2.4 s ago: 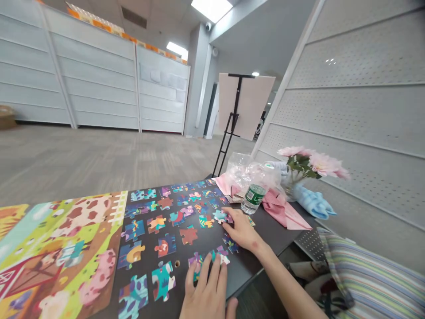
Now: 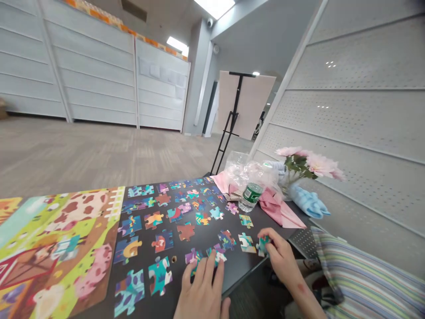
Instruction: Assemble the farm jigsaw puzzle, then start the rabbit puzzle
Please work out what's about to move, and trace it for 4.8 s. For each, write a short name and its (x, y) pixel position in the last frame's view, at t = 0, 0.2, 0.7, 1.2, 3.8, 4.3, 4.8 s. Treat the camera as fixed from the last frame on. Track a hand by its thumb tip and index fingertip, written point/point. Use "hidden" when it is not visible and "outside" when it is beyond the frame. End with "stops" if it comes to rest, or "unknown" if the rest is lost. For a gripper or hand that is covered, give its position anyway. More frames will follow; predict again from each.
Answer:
pink patterned cloth: (226, 185) (226, 185) (226, 185) (226, 185) (231, 187) stops
teal puzzle piece: (263, 245) (253, 261) (259, 247) (259, 247) hidden (252, 250) (251, 241)
left hand: (223, 288)/(223, 261) (221, 288)/(221, 259) (213, 290)/(221, 257) (222, 288)/(223, 260) unknown
right hand: (264, 242)/(257, 240) (254, 249)/(251, 256) (249, 228)/(243, 224) (258, 231)/(250, 225) (237, 195)/(237, 193) (243, 230)/(240, 230) (249, 224)/(247, 223)

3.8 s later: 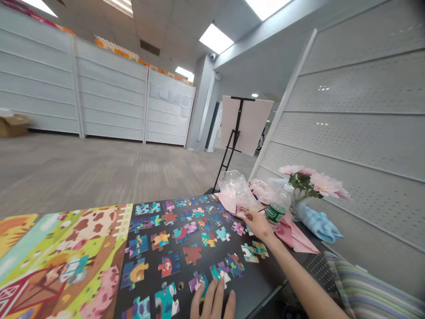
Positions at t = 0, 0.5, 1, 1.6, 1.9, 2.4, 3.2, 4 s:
teal puzzle piece: hidden (262, 277) (262, 266) (267, 266) (267, 267) (267, 267) (267, 259) hidden
right hand: (243, 214)/(243, 212) (251, 254)/(247, 253) (256, 247)/(254, 246) (264, 246)/(262, 245) (264, 247)/(261, 247) (265, 249)/(261, 251) (268, 252)/(262, 247) (240, 217)/(238, 217)

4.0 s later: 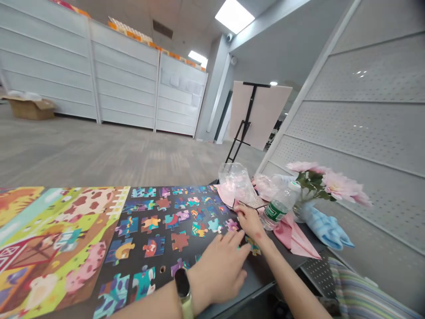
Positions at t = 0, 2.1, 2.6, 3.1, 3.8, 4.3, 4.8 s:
clear plastic bag: (236, 181) (273, 181) (271, 182) stops
right hand: (238, 211)/(235, 211) (281, 175)/(284, 173) (281, 173)/(286, 177) (279, 182)/(286, 179) (194, 210)/(192, 204) (155, 238)/(142, 226) (157, 246)/(151, 247)

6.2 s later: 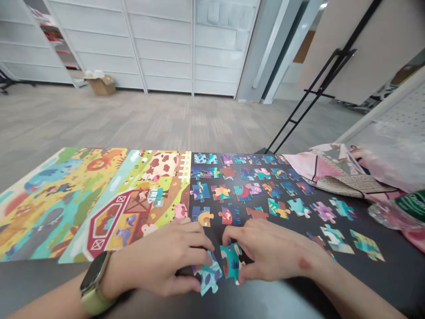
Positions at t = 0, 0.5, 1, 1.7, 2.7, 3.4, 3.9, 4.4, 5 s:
blue puzzle piece with purple leaves: (209, 273) (203, 267) (202, 274) (202, 269) (201, 274) (203, 270) (202, 273) (200, 273) (202, 270)
teal puzzle piece with white and pink patch: (232, 261) (232, 257) (236, 255) (225, 270) (226, 268) (227, 268) (228, 271) (229, 271) (236, 278)
left hand: (203, 296)/(211, 273) (215, 275)/(212, 259) (194, 300)/(208, 279) (211, 310)/(200, 266) (212, 307)/(210, 274) (194, 297)/(201, 266) (189, 296)/(198, 267) (196, 307)/(198, 266) (195, 293)/(209, 268)
right hand: (236, 281)/(227, 253) (240, 277)/(232, 253) (240, 257)/(233, 254) (226, 274)/(223, 262) (229, 242)/(223, 255) (234, 293)/(225, 258) (232, 301)/(217, 262) (234, 290)/(217, 264) (240, 270)/(231, 256)

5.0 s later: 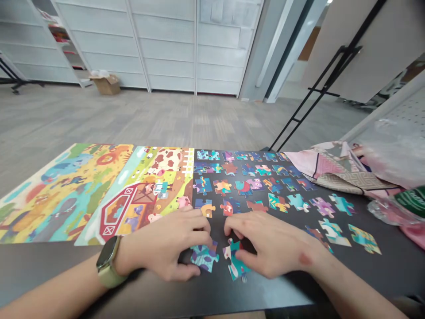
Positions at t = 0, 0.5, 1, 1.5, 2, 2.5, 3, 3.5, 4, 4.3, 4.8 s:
blue puzzle piece with purple leaves: (205, 256) (207, 261) (209, 263) (200, 263) stops
teal puzzle piece with white and pink patch: (236, 261) (228, 252) (229, 252) (231, 241) stops
dark blue puzzle piece with orange arch: (205, 208) (205, 208) (205, 208) (205, 208) (205, 210) (207, 217) (209, 216) (212, 216) (210, 215) (209, 213) (212, 212)
red and dark blue puzzle piece: (230, 207) (230, 207) (230, 207) (230, 207) (230, 209) (237, 215) (243, 218) stops
orange puzzle piece: (222, 186) (222, 186) (222, 186) (222, 186) (222, 186) (222, 186) (222, 186) (222, 194) (224, 193) (219, 210) (230, 193)
left hand: (198, 274)/(211, 253) (212, 287)/(214, 258) (212, 284)/(223, 260) (210, 277)/(219, 268) (200, 219)/(211, 207) (199, 220)/(214, 217) (194, 214)/(211, 225) (205, 226)/(211, 225) (202, 219)/(211, 219) (208, 217)/(210, 198) (205, 224)/(218, 223)
right hand: (240, 256)/(231, 243) (228, 273)/(229, 243) (228, 275)/(226, 243) (236, 248)/(215, 245) (241, 204)/(226, 203) (241, 219)/(234, 218) (243, 193)/(231, 188) (228, 199)/(220, 186) (233, 194)/(223, 189) (224, 205)/(217, 191) (239, 182)/(232, 179)

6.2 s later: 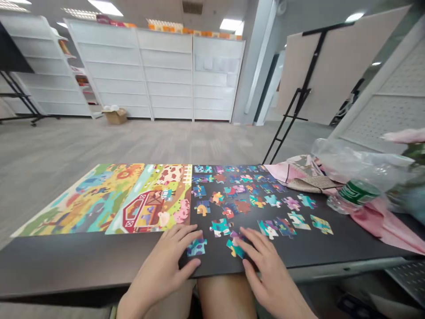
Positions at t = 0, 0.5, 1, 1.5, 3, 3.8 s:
teal and purple puzzle piece with yellow tab: (236, 245) (235, 247) (240, 246) (240, 246) (248, 252) (236, 255)
puzzle piece with yellow flower: (257, 201) (257, 201) (257, 201) (257, 201) (229, 259) (227, 257)
left hand: (194, 258)/(204, 236) (196, 257)/(202, 243) (186, 247)/(171, 261) (179, 248)/(162, 264) (220, 264)/(226, 264) (224, 258)/(226, 263)
right hand: (249, 261)/(233, 241) (243, 261)/(239, 257) (266, 259)/(255, 261) (270, 246)/(262, 249) (258, 267)/(246, 257) (250, 265)/(233, 262)

